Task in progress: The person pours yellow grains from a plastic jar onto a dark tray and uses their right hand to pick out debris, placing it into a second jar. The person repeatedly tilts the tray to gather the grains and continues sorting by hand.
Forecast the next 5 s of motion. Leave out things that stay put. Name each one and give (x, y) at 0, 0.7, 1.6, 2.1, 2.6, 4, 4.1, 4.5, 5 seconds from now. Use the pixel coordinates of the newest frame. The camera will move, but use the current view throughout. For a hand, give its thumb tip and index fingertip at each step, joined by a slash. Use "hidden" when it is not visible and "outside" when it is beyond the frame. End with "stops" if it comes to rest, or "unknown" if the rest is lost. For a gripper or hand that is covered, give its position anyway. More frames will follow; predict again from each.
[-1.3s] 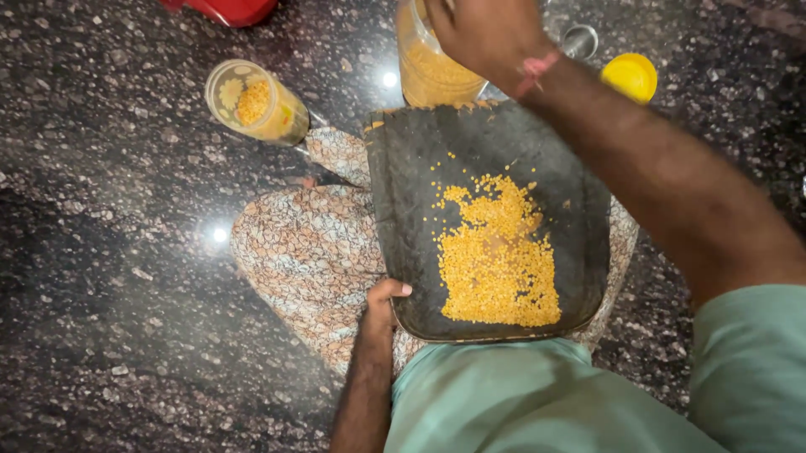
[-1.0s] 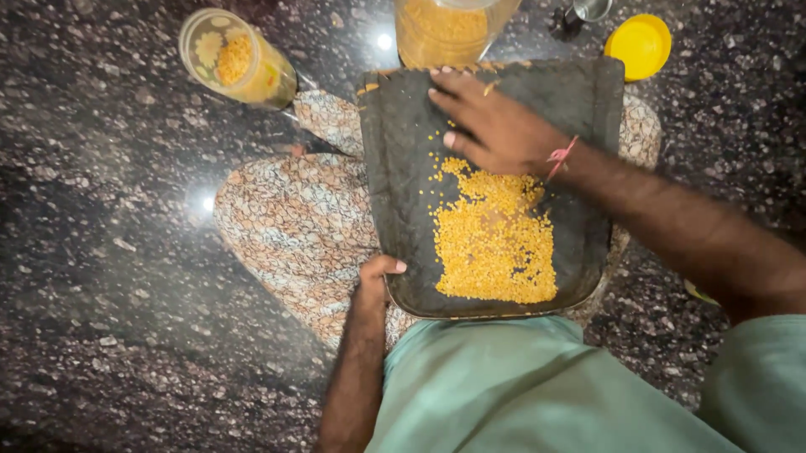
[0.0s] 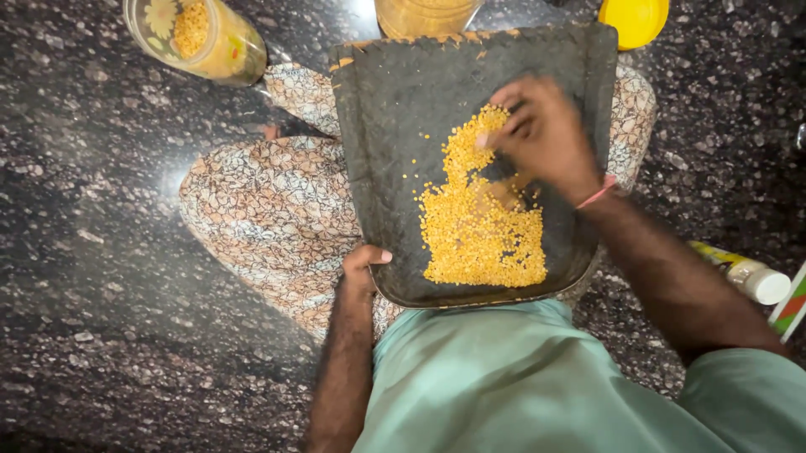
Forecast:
right hand: (484, 138)/(502, 98) (444, 166)/(437, 145) (474, 78)/(489, 93) outside outside (492, 188)/(522, 132) (479, 171)/(507, 123) (478, 142)/(519, 73) (474, 186)/(449, 148)

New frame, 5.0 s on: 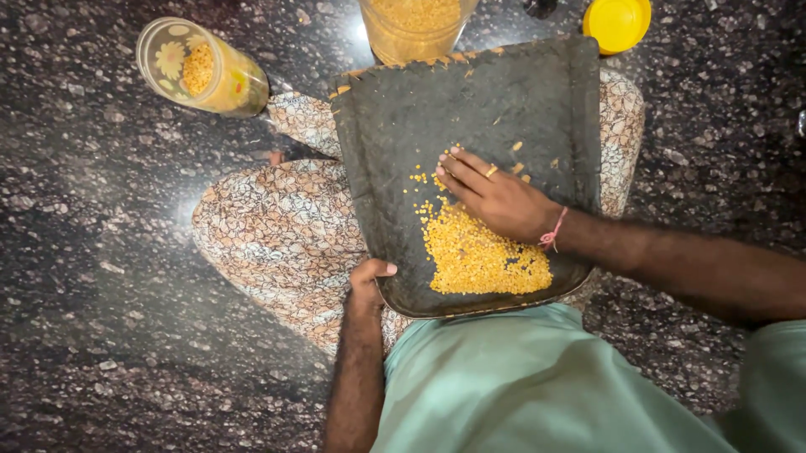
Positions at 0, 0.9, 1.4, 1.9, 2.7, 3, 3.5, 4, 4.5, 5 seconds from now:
pile of yellow lentils: (484, 247) (480, 236) (476, 235) (476, 235) (480, 232) (482, 240) (481, 238) (481, 230) stops
right hand: (467, 206)/(441, 171) (483, 121)/(476, 128) unknown

